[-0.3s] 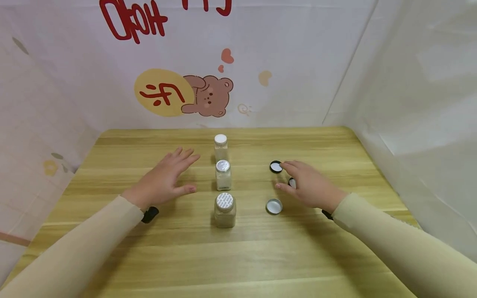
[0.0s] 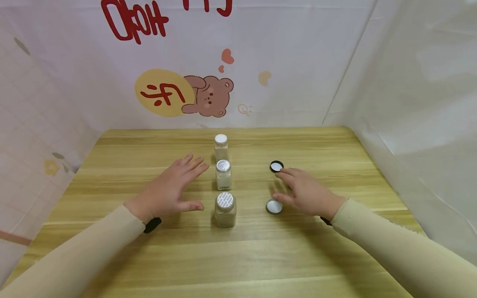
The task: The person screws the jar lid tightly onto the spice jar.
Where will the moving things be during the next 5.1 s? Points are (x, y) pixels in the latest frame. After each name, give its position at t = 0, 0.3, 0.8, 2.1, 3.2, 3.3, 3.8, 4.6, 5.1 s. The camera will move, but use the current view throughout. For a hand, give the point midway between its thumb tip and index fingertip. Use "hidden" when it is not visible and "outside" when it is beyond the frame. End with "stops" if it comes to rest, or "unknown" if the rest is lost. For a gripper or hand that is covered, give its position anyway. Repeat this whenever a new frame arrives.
silver metal jar lid: (274, 207) (274, 207) (274, 207) (274, 206) (261, 198) (260, 197) (255, 195) (245, 193) (242, 192)
left hand: (206, 187) (211, 199) (219, 206) (225, 206) (223, 208) (223, 208) (223, 213) stops
right hand: (277, 186) (274, 193) (271, 203) (273, 209) (259, 198) (259, 197) (254, 197) (242, 196) (240, 196)

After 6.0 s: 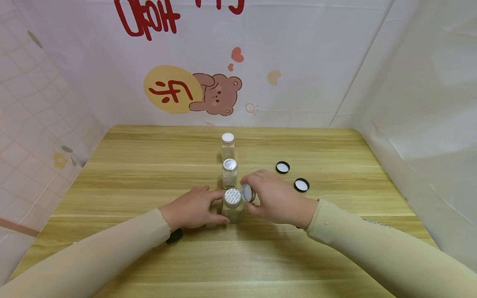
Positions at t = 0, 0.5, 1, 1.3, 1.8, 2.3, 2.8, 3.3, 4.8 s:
silver metal jar lid: (248, 193) (242, 194) (237, 193) (235, 195) stops
right hand: (245, 196) (240, 198) (234, 201) (233, 201) (230, 202) stops

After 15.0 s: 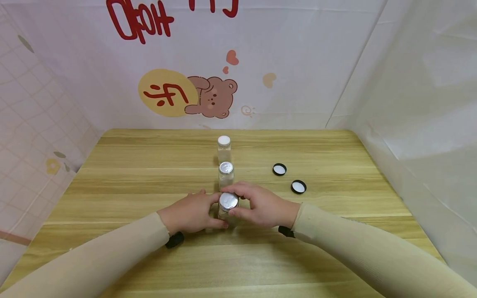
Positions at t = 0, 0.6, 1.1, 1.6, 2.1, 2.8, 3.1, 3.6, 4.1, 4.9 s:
left hand: (229, 213) (229, 213) (229, 214) (229, 215) (228, 216) (229, 215) (229, 215) (221, 213) (214, 188) (220, 177)
right hand: (225, 204) (224, 204) (224, 205) (223, 206) (225, 203) (225, 205) (226, 203) (236, 197) (258, 178) (278, 166)

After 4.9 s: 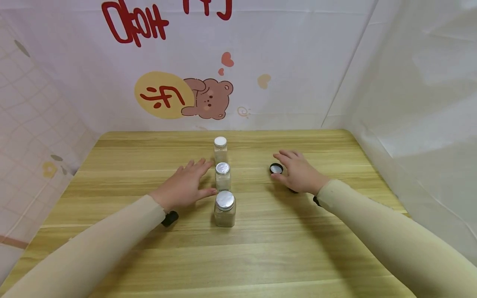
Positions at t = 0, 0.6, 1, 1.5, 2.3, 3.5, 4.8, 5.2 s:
black jar lid with white liner: (294, 191) (294, 191) (294, 191) (294, 191) (294, 186) (284, 184) (254, 174) (246, 171)
left hand: (217, 177) (220, 176) (221, 176) (223, 177) (225, 177) (225, 180) stops
right hand: (274, 165) (275, 167) (283, 172) (294, 186) (296, 190) (286, 188) (256, 179) (247, 174)

